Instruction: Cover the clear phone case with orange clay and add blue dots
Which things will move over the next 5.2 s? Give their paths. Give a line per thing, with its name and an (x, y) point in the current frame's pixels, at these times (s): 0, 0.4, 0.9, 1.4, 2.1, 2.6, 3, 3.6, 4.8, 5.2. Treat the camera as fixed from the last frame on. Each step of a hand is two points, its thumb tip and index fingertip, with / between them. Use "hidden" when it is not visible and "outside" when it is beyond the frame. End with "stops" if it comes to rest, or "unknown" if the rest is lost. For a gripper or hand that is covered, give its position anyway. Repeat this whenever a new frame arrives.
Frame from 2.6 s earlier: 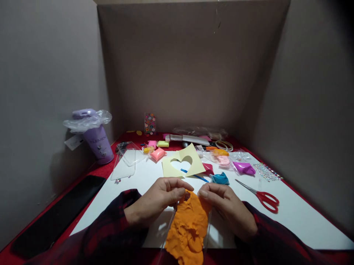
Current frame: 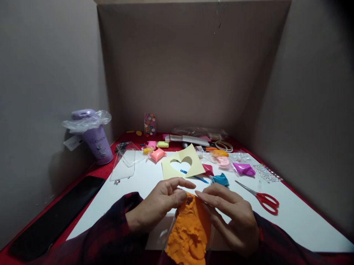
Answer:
left hand: (192, 192)/(196, 188) (191, 192)/(198, 190) (194, 199)/(200, 184) (193, 200)/(199, 183) (193, 197)/(196, 180) stops
right hand: (209, 210)/(194, 196) (207, 210)/(193, 196) (206, 209)/(194, 198) (203, 210)/(192, 200) (207, 210)/(196, 200) (206, 213)/(197, 199) (205, 214)/(196, 201) (206, 186)/(206, 199) (204, 195)/(208, 201) (203, 194)/(207, 200)

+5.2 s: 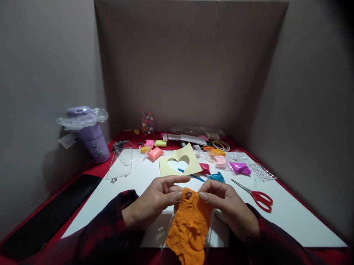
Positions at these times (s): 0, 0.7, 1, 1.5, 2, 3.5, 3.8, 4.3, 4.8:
clear phone case covered with orange clay: (189, 227) (187, 221) (187, 222) (187, 222) (187, 220) (182, 235) stops
left hand: (187, 195)/(191, 179) (184, 186)/(187, 174) (185, 188)/(187, 175) (185, 187)/(187, 175) (182, 184)/(185, 172) (201, 202)/(200, 190) (197, 198)/(197, 185) stops
right hand: (199, 192)/(203, 198) (205, 185)/(208, 193) (203, 190)/(208, 197) (205, 192)/(208, 197) (207, 190)/(209, 195) (208, 205)/(201, 201) (205, 200)/(205, 197) (201, 197)/(201, 203) (197, 197)/(203, 206)

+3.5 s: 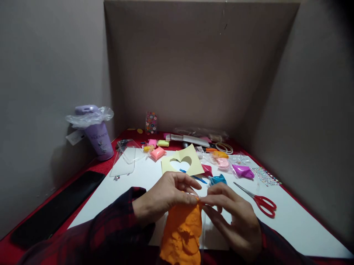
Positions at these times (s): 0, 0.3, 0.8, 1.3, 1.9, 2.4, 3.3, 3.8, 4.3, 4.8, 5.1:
clear phone case covered with orange clay: (183, 233) (184, 232) (183, 231) (184, 231) (185, 231) (188, 231) (189, 231) (192, 230) (194, 219) (193, 211) (192, 212)
left hand: (202, 202)/(202, 190) (198, 198)/(198, 185) (199, 196)/(197, 186) (199, 197)/(197, 188) (198, 196)/(197, 186) (198, 193)/(197, 186) (197, 193)/(195, 186) (198, 190)/(196, 186) (191, 181)/(197, 180) (193, 191)/(197, 180) (193, 192)/(197, 182)
right hand: (209, 205)/(202, 201) (206, 200)/(206, 197) (202, 197)/(202, 203) (198, 196)/(204, 206) (201, 191)/(204, 205) (201, 190)/(204, 204) (197, 195)/(201, 203) (198, 192)/(202, 203) (204, 189)/(207, 197) (199, 193)/(204, 199) (201, 191)/(205, 201)

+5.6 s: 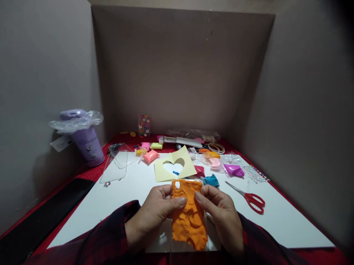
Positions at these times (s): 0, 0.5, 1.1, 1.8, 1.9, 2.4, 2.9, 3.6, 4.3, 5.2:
clear phone case covered with orange clay: (189, 219) (188, 219) (186, 221) (190, 238) stops
left hand: (190, 201)/(195, 189) (188, 199)/(194, 189) (189, 201)/(194, 192) (191, 200)/(187, 203) (192, 202)/(188, 205) (190, 203)/(187, 205) (189, 203)/(187, 205) (192, 204)/(188, 205) (191, 198)/(186, 204) (190, 197)/(186, 203)
right hand: (196, 192)/(203, 204) (204, 183)/(200, 196) (199, 189)/(193, 191) (194, 203)/(197, 212) (192, 205)/(196, 214) (195, 197)/(198, 210) (193, 201)/(195, 209) (191, 199)/(200, 211) (193, 199)/(197, 212) (191, 209)/(197, 211)

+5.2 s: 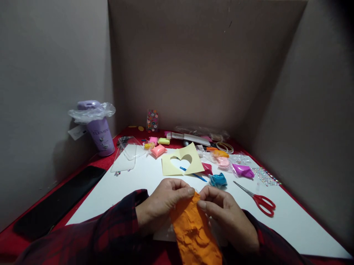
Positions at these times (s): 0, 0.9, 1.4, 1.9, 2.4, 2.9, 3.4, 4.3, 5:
clear phone case covered with orange clay: (192, 230) (194, 230) (195, 230) (195, 230) (196, 229) (195, 228) (195, 226) (194, 224) (197, 214)
left hand: (197, 190)/(192, 196) (198, 193)/(194, 198) (198, 192)/(194, 198) (197, 191)/(195, 198) (197, 190)/(195, 197) (196, 188)/(193, 196) (193, 184)/(192, 193) (192, 184)/(192, 193) (198, 200)/(204, 188)
right hand: (198, 201)/(203, 205) (201, 190)/(208, 206) (200, 190)/(208, 206) (200, 192)/(208, 205) (202, 187)/(209, 204) (203, 186)/(207, 204) (199, 191)/(208, 210) (199, 197)/(203, 206) (210, 183)/(207, 196)

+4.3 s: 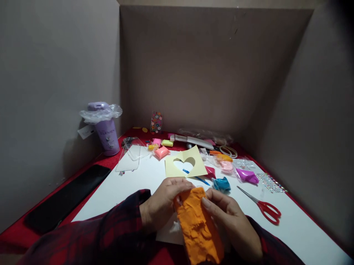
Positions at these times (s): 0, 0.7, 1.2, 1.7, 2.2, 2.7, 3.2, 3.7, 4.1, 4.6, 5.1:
clear phone case covered with orange clay: (197, 226) (200, 216) (197, 207) (198, 205) (195, 208) (199, 213) (201, 215) (198, 217) (199, 216) (205, 211) (208, 207)
left hand: (196, 186)/(195, 195) (201, 202)/(208, 191) (198, 194)/(203, 186) (196, 189)/(202, 183) (201, 196)/(205, 189) (205, 204)/(209, 198) (204, 216)/(211, 201) (206, 211)/(209, 202) (205, 222)/(212, 201) (205, 215)/(212, 212) (206, 206)/(211, 214)
right hand: (202, 199)/(206, 209) (213, 185)/(210, 199) (203, 195)/(204, 202) (207, 191)/(206, 202) (203, 193)/(204, 202) (205, 189)/(197, 181) (206, 188)/(200, 182) (202, 190)/(196, 182) (204, 188)/(199, 182) (210, 185)/(204, 180) (213, 182)/(208, 178)

